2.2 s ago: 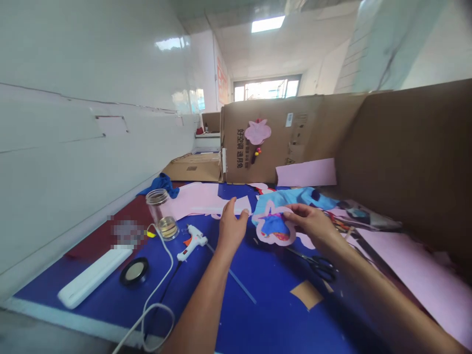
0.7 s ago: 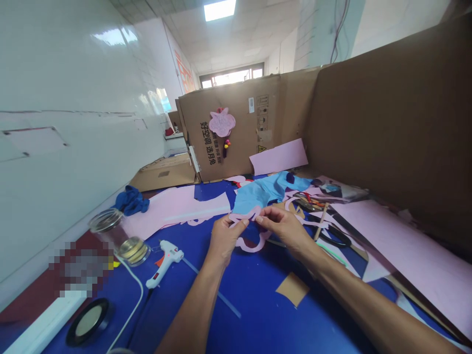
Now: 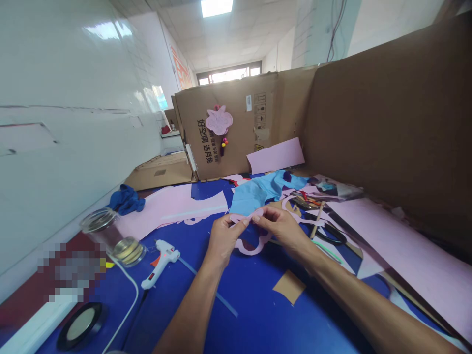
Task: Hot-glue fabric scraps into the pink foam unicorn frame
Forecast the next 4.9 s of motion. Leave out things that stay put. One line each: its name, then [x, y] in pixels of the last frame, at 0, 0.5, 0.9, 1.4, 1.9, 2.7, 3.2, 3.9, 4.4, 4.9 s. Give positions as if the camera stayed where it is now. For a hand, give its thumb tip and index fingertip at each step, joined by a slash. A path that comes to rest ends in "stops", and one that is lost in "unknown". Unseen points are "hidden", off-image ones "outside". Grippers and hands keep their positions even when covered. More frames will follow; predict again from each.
left hand: [250, 219]/[248, 222] [251, 219]/[249, 222] [247, 215]/[247, 223] [250, 219]/[250, 220] [250, 218]/[249, 224] [251, 218]/[248, 228] [250, 218]/[248, 223] [248, 215]/[245, 224] [243, 211]/[242, 223] [231, 204]/[235, 216]

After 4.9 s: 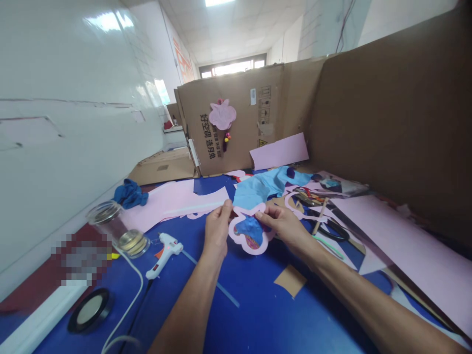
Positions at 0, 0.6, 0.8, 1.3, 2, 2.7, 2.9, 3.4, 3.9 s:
left hand: [233, 199]/[237, 211] [239, 205]/[235, 214] [238, 204]/[234, 214] [239, 207]/[233, 221] [243, 209]/[237, 220] [251, 212]/[249, 216] [252, 214]/[250, 216] [256, 218]/[253, 221] [255, 217]/[252, 221]
right hand: [253, 213]/[261, 222] [259, 205]/[261, 221] [256, 209]/[259, 219] [259, 206]/[261, 218] [256, 211]/[258, 217] [255, 214]/[259, 220] [254, 214]/[255, 218] [253, 215]/[258, 221] [256, 210]/[260, 216]

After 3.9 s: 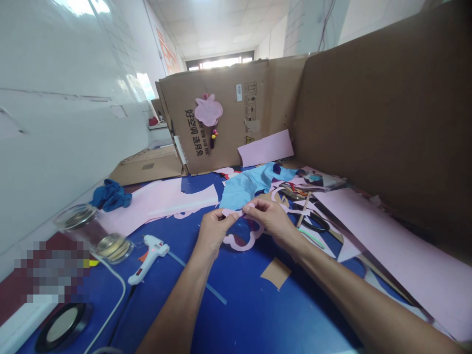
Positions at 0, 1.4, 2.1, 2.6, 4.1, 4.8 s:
pink foam unicorn frame with fabric: [241, 229] [236, 224] [241, 216] [238, 207] [239, 210] [238, 218]
left hand: [241, 214]/[239, 218] [230, 205]/[224, 220] [232, 207]/[228, 218] [234, 208]/[233, 212] [237, 208]/[235, 211] [236, 209]/[233, 214]
right hand: [242, 207]/[246, 213] [242, 206]/[246, 216] [246, 201]/[252, 212] [249, 198]/[256, 211] [250, 198]/[252, 206] [243, 207]/[245, 211]

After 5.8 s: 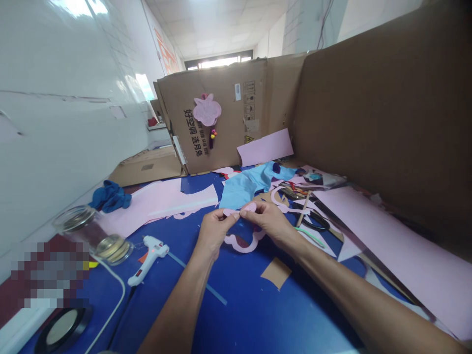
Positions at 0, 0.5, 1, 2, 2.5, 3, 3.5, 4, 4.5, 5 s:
left hand: [242, 213]/[239, 218] [241, 212]/[236, 217] [240, 213]/[234, 218] [235, 216]/[232, 206] [236, 222]/[239, 215] [235, 221]/[237, 214] [236, 224]/[238, 215] [237, 222]/[238, 214] stops
right hand: [239, 211]/[243, 216] [241, 206]/[247, 216] [242, 205]/[245, 214] [242, 209]/[244, 207] [243, 209]/[245, 207] [240, 222]/[239, 204] [241, 223]/[239, 211] stops

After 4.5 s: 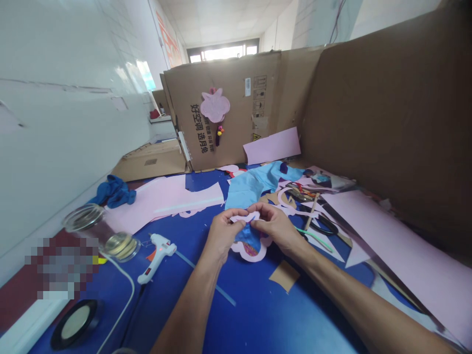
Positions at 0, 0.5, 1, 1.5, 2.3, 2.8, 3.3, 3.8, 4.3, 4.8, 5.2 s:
pink foam unicorn frame with fabric: [249, 237] [250, 237] [250, 237] [249, 237] [223, 217] [140, 224] [115, 238] [159, 230] [225, 230] [231, 235] [232, 236]
white hot glue gun: [161, 252] [161, 252] [161, 252] [161, 252] [161, 252] [155, 261] [193, 243] [260, 249] [307, 242] [272, 238] [261, 236]
left hand: [247, 223]/[248, 214] [247, 226]/[247, 212] [247, 223]/[245, 210] [248, 221]/[246, 215] [216, 202]/[213, 198] [116, 204]/[117, 196] [90, 220]/[97, 210] [145, 216]/[146, 209] [216, 214]/[216, 211] [222, 218]/[224, 214] [222, 219]/[225, 215]
right hand: [251, 224]/[248, 212] [250, 224]/[249, 212] [249, 222]/[248, 212] [247, 216]/[248, 215] [252, 212]/[253, 210] [139, 278]/[143, 273] [182, 270]/[178, 272] [249, 292]/[263, 271] [296, 252]/[284, 249] [265, 242]/[259, 248] [250, 247]/[246, 240]

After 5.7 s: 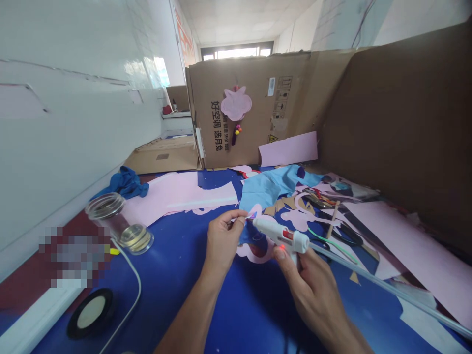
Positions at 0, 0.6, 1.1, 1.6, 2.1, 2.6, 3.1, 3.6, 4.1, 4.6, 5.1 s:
pink foam unicorn frame with fabric: [254, 238] [256, 238] [256, 238] [255, 237] [250, 236] [255, 239] [261, 249] [261, 260] [263, 262] [262, 264] [267, 260]
white hot glue gun: [283, 238] [284, 238] [286, 238] [290, 239] [299, 244] [316, 223] [306, 228] [304, 232] [304, 232] [303, 233] [310, 232]
left hand: [246, 218]/[248, 215] [246, 218]/[249, 216] [246, 219]/[249, 216] [245, 218]/[247, 216] [242, 218]/[237, 206] [250, 222]/[244, 210] [260, 228]/[250, 217] [266, 236]/[256, 241] [266, 232]/[257, 246] stops
right hand: [277, 248]/[268, 239] [276, 248]/[271, 245] [277, 248]/[274, 245] [280, 248]/[273, 240] [290, 253]/[284, 259] [299, 225]/[302, 215] [287, 230]/[298, 206] [283, 234]/[294, 210] [282, 235]/[295, 212] [282, 238]/[293, 214] [287, 234]/[299, 212]

